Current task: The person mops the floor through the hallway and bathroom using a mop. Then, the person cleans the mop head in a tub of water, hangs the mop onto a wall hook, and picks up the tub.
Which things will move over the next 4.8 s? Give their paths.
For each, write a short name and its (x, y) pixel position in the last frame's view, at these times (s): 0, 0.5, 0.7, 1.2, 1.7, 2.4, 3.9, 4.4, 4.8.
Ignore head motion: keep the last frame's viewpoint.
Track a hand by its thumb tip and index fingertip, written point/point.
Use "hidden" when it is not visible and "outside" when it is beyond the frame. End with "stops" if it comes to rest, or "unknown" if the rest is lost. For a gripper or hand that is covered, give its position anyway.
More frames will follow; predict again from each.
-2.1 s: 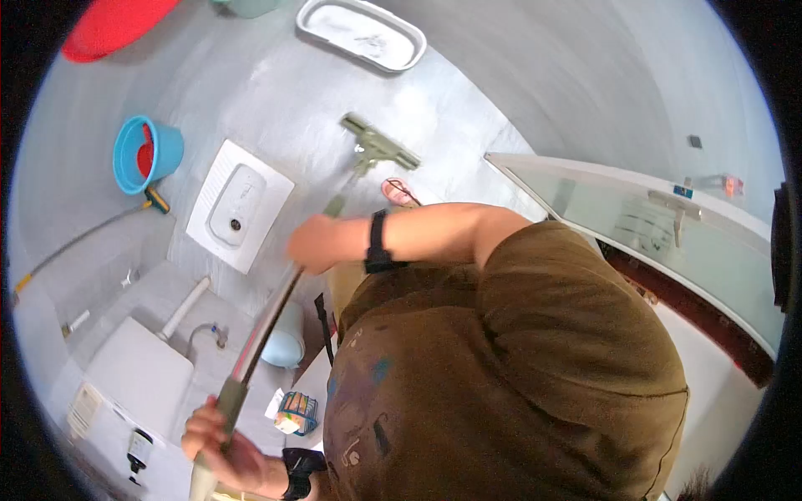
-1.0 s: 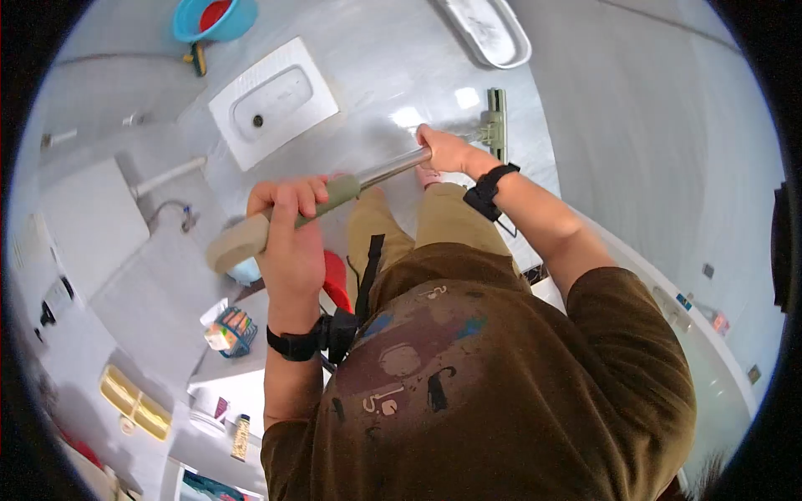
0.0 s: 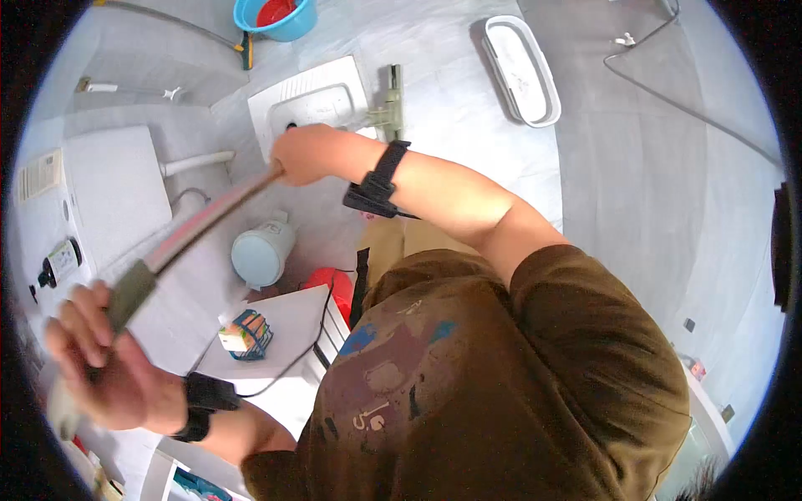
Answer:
green sponge mop with metal pole: (266, 179) (352, 98) (308, 85) (234, 133) (275, 329) (394, 331) (217, 94) (232, 53) outside
left hand: (63, 353)/(84, 361) (224, 81)/(227, 99) (127, 62)/(141, 86) (136, 89)/(160, 122) (286, 354)/(293, 350) (412, 299)/(405, 302) (251, 103)/(253, 99) (277, 57)/(276, 53) outside
right hand: (287, 172)/(292, 165) (386, 119)/(393, 109) (330, 108)/(342, 99) (238, 142)/(264, 134) (345, 337)/(320, 328) (361, 390)/(362, 385) outside outside unknown

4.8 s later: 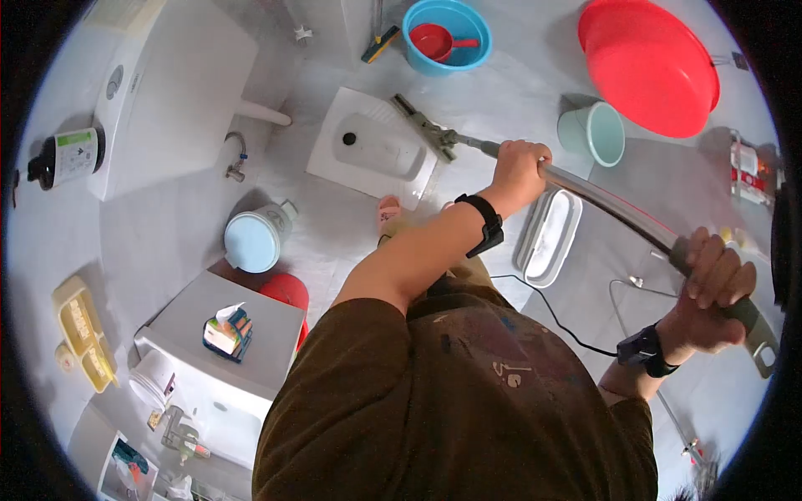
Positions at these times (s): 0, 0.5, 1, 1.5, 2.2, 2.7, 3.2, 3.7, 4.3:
green sponge mop with metal pole: (554, 175) (466, 197) (447, 248) (404, 182) (439, 242) (476, 233) (424, 250) (389, 255) (479, 371)
left hand: (542, 163)/(547, 162) (486, 169)/(471, 170) (465, 206)/(453, 205) (429, 142)/(416, 143) (458, 197)/(446, 199) (490, 204)/(481, 201) (445, 202)/(434, 200) (407, 192)/(397, 193) (467, 303)/(460, 301)
right hand: (736, 354)/(726, 300) (459, 370)/(486, 328) (485, 464)/(528, 429) (397, 366)/(419, 327) (480, 474)/(519, 428) (467, 412)/(493, 363) (433, 462)/(471, 428) (381, 422)/(392, 396) (488, 488)/(506, 469)

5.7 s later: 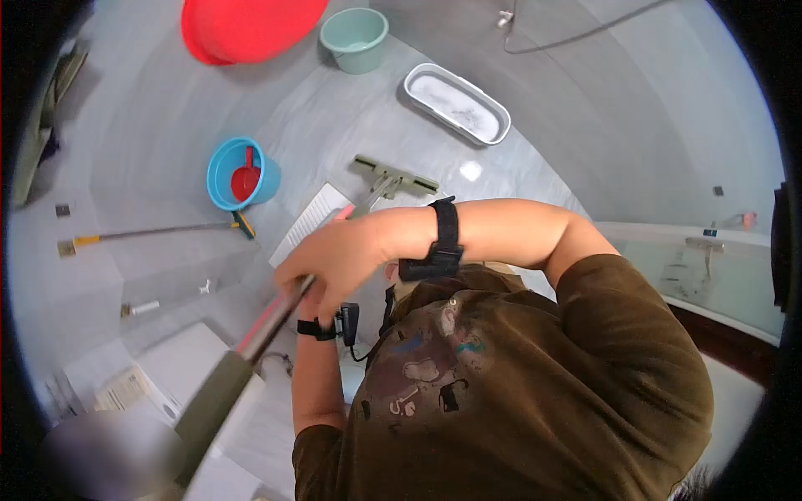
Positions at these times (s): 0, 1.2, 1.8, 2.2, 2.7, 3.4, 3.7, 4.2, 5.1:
green sponge mop with metal pole: (313, 269) (442, 35) (406, 48) (422, 107) (437, 134) (446, 127) (442, 113) (431, 118) (442, 120)
left hand: (367, 224)/(360, 213) (486, 36)/(490, 33) (426, 53)/(415, 51) (406, 128)/(400, 150) (437, 139)/(427, 152) (435, 159)/(442, 178) (428, 139)/(432, 159) (402, 159)/(397, 178) (421, 159)/(424, 174)
right hand: (322, 314)/(298, 293) (450, 34)/(456, 29) (384, 53)/(385, 47) (439, 74)/(442, 78) (445, 97)/(455, 96) (447, 93)/(458, 94) (450, 87)/(463, 84) (450, 88)/(462, 90) (449, 84)/(460, 93)

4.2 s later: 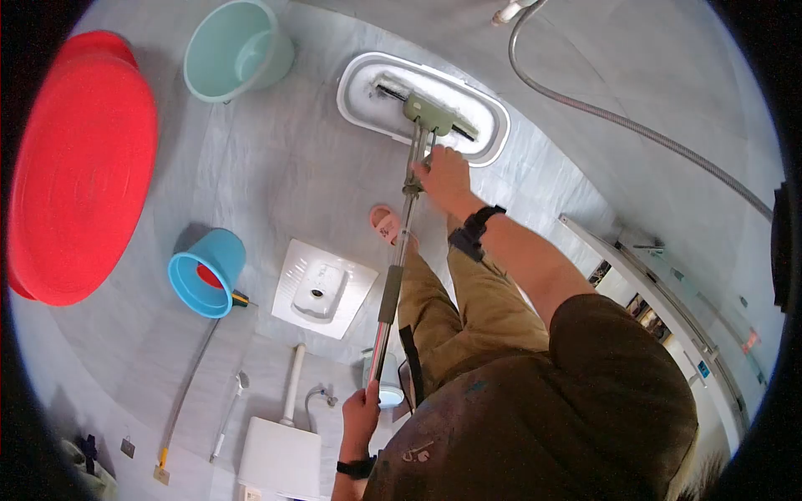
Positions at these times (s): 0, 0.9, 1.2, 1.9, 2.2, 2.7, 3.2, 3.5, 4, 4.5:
green sponge mop with metal pole: (393, 282) (411, 285) (408, 284) (406, 298) (412, 312) (416, 366) (479, 384) (497, 396) (496, 399) (494, 360)
left hand: (373, 381)/(376, 402) (395, 395)/(402, 417) (396, 391)/(400, 415) (389, 408)/(394, 427) (399, 418)/(404, 433) (408, 443)/(401, 452) (472, 455)/(457, 461) (483, 462)/(476, 464) (498, 468)/(491, 468) (497, 454)/(490, 448)
right hand: (414, 163)/(436, 156) (411, 129)/(431, 134) (409, 162)/(435, 153) (403, 141)/(421, 151) (406, 147)/(429, 148) (432, 214)/(464, 195) (498, 255)/(516, 232) (510, 212)/(513, 204) (470, 216)/(480, 194) (501, 66)/(507, 74)

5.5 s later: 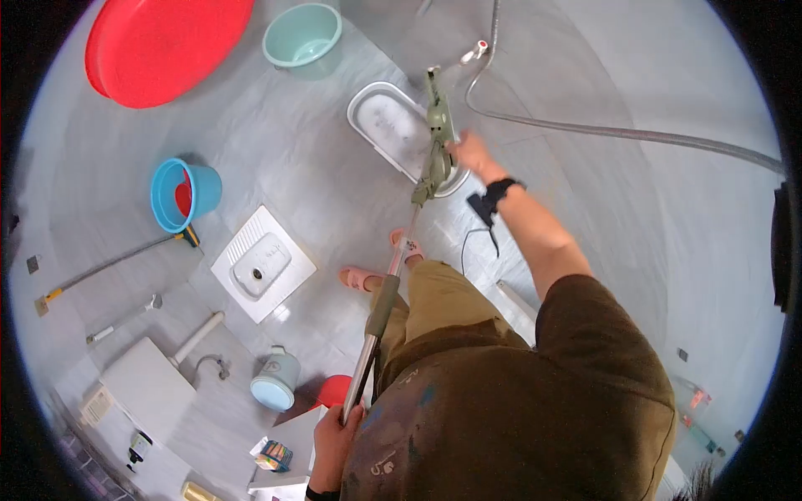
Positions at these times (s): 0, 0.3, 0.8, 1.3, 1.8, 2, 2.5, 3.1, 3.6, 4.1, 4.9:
green sponge mop with metal pole: (387, 293) (379, 273) (371, 291) (371, 303) (369, 293) (374, 299) (384, 286) (379, 289) (340, 269) (368, 288) (368, 306)
left hand: (358, 405)/(350, 414) (350, 389)/(343, 404) (347, 409)/(337, 418) (350, 402)/(335, 411) (354, 379)/(343, 387) (359, 383)/(349, 389) (371, 374)/(359, 379) (369, 380)/(358, 384) (293, 362)/(286, 353) (321, 381)/(314, 375) (344, 388)/(334, 399)
right hand: (444, 142)/(458, 137) (410, 170)/(401, 184) (390, 191)/(387, 198) (391, 211)/(389, 218) (383, 193)/(385, 199) (385, 202)/(387, 209) (394, 190)/(395, 199) (387, 195)/(388, 205) (381, 167)/(379, 180) (401, 191)/(407, 205) (391, 207)/(398, 219)

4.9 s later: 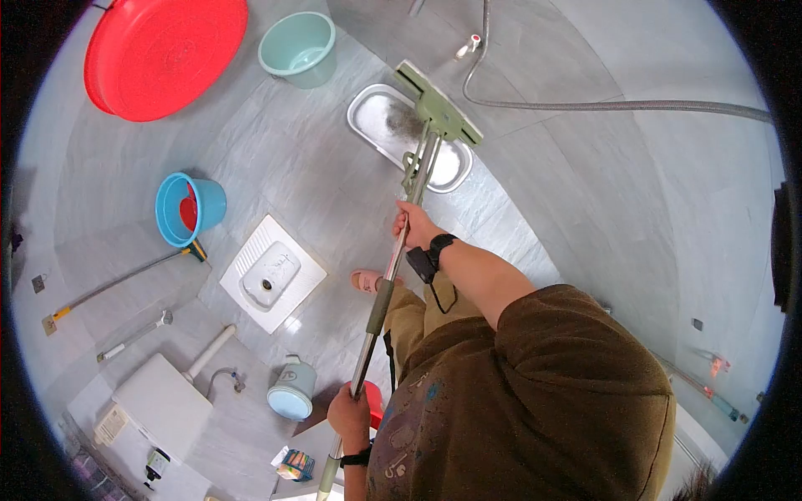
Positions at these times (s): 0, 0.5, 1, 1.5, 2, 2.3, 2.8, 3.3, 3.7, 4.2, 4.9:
green sponge mop with metal pole: (382, 298) (379, 298) (385, 291) (390, 290) (387, 296) (385, 283) (381, 259) (387, 281) (385, 283) (380, 296) (372, 291)
left hand: (363, 385)/(353, 397) (347, 387)/(341, 392) (379, 383)/(368, 381) (385, 390)/(385, 397) (378, 415)/(381, 419) (379, 392)/(380, 399) (375, 347)/(382, 365) (373, 411)/(378, 422) (384, 400)/(383, 410) (378, 428)/(389, 436) (371, 384)/(372, 403)
right hand: (397, 198)/(405, 209) (398, 208)/(403, 217) (400, 228)/(398, 224) (396, 215)/(399, 218) (411, 121)/(419, 129) (419, 116)/(429, 126) (410, 164)/(431, 164) (417, 97)/(437, 96) (432, 20)/(440, 30) (392, 105)/(394, 126) (399, 188)/(423, 177)

